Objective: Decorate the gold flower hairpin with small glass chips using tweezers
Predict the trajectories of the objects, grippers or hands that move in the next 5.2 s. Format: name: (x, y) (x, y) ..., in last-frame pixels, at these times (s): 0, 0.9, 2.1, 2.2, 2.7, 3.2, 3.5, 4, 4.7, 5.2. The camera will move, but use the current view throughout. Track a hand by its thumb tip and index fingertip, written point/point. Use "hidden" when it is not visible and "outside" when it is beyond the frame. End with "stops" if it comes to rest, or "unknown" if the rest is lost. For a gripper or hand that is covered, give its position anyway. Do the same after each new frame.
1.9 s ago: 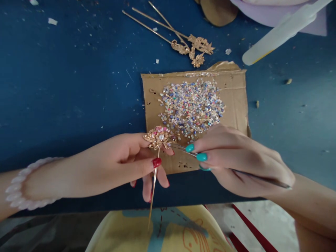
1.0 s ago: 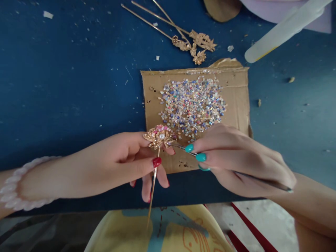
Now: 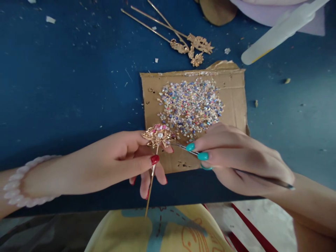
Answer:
metal tweezers: (232, 168) (259, 146) (248, 155) (248, 155) (247, 155) (247, 155) (249, 155) (253, 142) stops
left hand: (155, 160)/(166, 177) (154, 155)/(173, 148) (150, 163)/(163, 175) (151, 163)/(164, 176) (150, 162)/(164, 176) (151, 162)/(170, 172) (151, 162)/(170, 172) (151, 161)/(164, 175) (152, 161)/(163, 175) (153, 162)/(162, 177)
right hand: (204, 155)/(201, 163) (221, 141)/(223, 147) (235, 141)/(228, 157) (235, 142)/(226, 156) (234, 145)/(227, 157) (232, 145)/(225, 157) (236, 145)/(227, 157) (234, 132)/(233, 145) stops

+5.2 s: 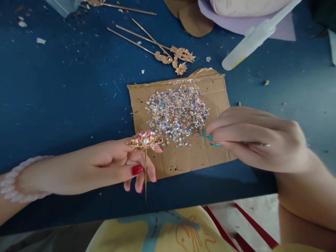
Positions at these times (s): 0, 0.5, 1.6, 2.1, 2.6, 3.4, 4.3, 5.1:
gold flower hairpin with pink chips and pearl: (145, 144) (145, 144) (145, 145) (145, 145) (150, 151) (152, 153) stops
metal tweezers: (232, 141) (232, 141) (229, 141) (229, 141) (240, 170) (217, 176) (218, 179) (220, 181)
left hand: (143, 168)/(153, 181) (142, 166)/(152, 181) (141, 165)/(153, 180) (142, 167)/(152, 181) (143, 167)/(138, 186) (148, 173)/(135, 185) (148, 170)/(134, 187) (148, 170)/(135, 188)
right hand: (218, 135)/(215, 144) (218, 136)/(214, 143) (213, 138)/(211, 146) (213, 136)/(210, 145) (206, 163)/(206, 171) (197, 166)/(193, 175) (199, 173)/(190, 176) (206, 191)/(187, 181)

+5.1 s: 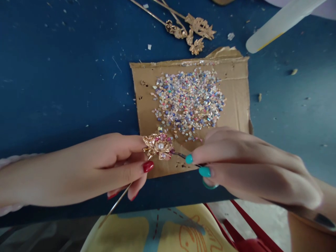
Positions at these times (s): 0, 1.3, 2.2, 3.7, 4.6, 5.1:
gold flower hairpin with pink chips and pearl: (157, 148) (157, 147) (157, 147) (153, 150) (153, 151) (154, 129)
metal tweezers: (249, 190) (253, 192) hidden (224, 140) (221, 142) (229, 149)
left hand: (152, 167)/(138, 187) (153, 164)/(138, 185) (154, 163)/(137, 185) (151, 161)/(144, 170) (152, 160)/(149, 171) (152, 152)/(160, 146)
right hand: (234, 203)/(201, 183) (224, 186)/(205, 183) unknown

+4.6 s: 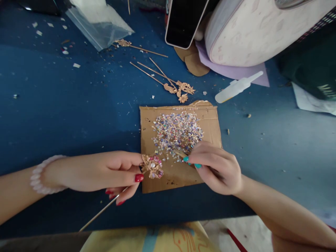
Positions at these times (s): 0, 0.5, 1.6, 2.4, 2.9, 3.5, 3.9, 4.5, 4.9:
gold flower hairpin with pink chips and pearl: (150, 168) (152, 151) (153, 144) (154, 149) (154, 148) (154, 149) (154, 148) (152, 146) (148, 141)
metal tweezers: (198, 164) (201, 169) (182, 194) (179, 193) (178, 192) (177, 192) (177, 192) (181, 195) (184, 189)
left hand: (149, 175)/(145, 186) (149, 169)/(156, 165) (154, 182)/(158, 161) (152, 183)/(154, 173) (150, 184)/(154, 171) (151, 184)/(150, 175) (150, 181)/(153, 173) (153, 179)/(156, 167) (151, 165)/(157, 157)
right hand: (199, 162)/(186, 164) (202, 171)/(183, 171) (178, 196)/(164, 200) (176, 191)/(162, 198) (178, 190)/(161, 195) (176, 191)/(161, 193) (175, 191)/(160, 193) (180, 195)/(166, 197) (185, 194)/(177, 197)

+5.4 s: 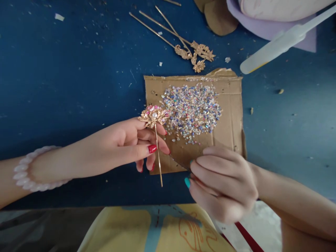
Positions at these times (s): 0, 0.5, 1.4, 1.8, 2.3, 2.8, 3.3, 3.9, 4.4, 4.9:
metal tweezers: (198, 179) (199, 179) (199, 179) (197, 178) (194, 179) (198, 179) (195, 179) (198, 179) (190, 174) (188, 173)
left hand: (158, 147)/(166, 140) (157, 146)/(165, 139) (155, 148)/(165, 140) (156, 148)/(166, 139) (154, 147)/(166, 139) (151, 148)/(167, 138) (154, 146)/(167, 139) (153, 146)/(166, 141) (153, 145)/(165, 139) (151, 143)/(165, 139)
right hand: (192, 184)/(188, 188) (190, 182)/(189, 186) (191, 184)/(189, 187) (190, 183)/(189, 187) (189, 184)/(188, 189) (193, 182)/(189, 188) (191, 184)/(188, 190) (193, 182)/(189, 189) (180, 174)/(179, 176) (177, 177)/(174, 174)

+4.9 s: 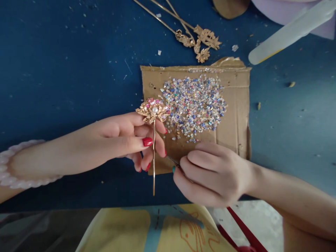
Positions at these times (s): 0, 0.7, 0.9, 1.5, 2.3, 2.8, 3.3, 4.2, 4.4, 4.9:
gold flower hairpin with pink chips and pearl: (154, 115) (153, 117) (153, 116) (155, 128) (154, 132) stops
metal tweezers: (189, 173) (195, 168) (197, 171) (202, 147) (224, 141) (235, 138) (234, 138) (243, 128) (245, 129) (247, 134)
left hand: (149, 141)/(165, 137) (151, 141)/(167, 140) (150, 146)/(166, 145) (152, 146)/(153, 160) (149, 149)/(146, 173) (149, 150)/(150, 173) (150, 149)/(147, 172) (151, 150)/(145, 172) (153, 152)/(146, 171) (150, 150)/(146, 172)
right hand: (178, 177)/(174, 173) (182, 171)/(178, 167) (184, 172)/(184, 173) (204, 150)/(193, 144) (207, 136)/(200, 132) (212, 133)/(208, 133) (212, 131)/(209, 134) (220, 124)/(213, 128) (222, 123)/(215, 128) (222, 129)/(218, 134)

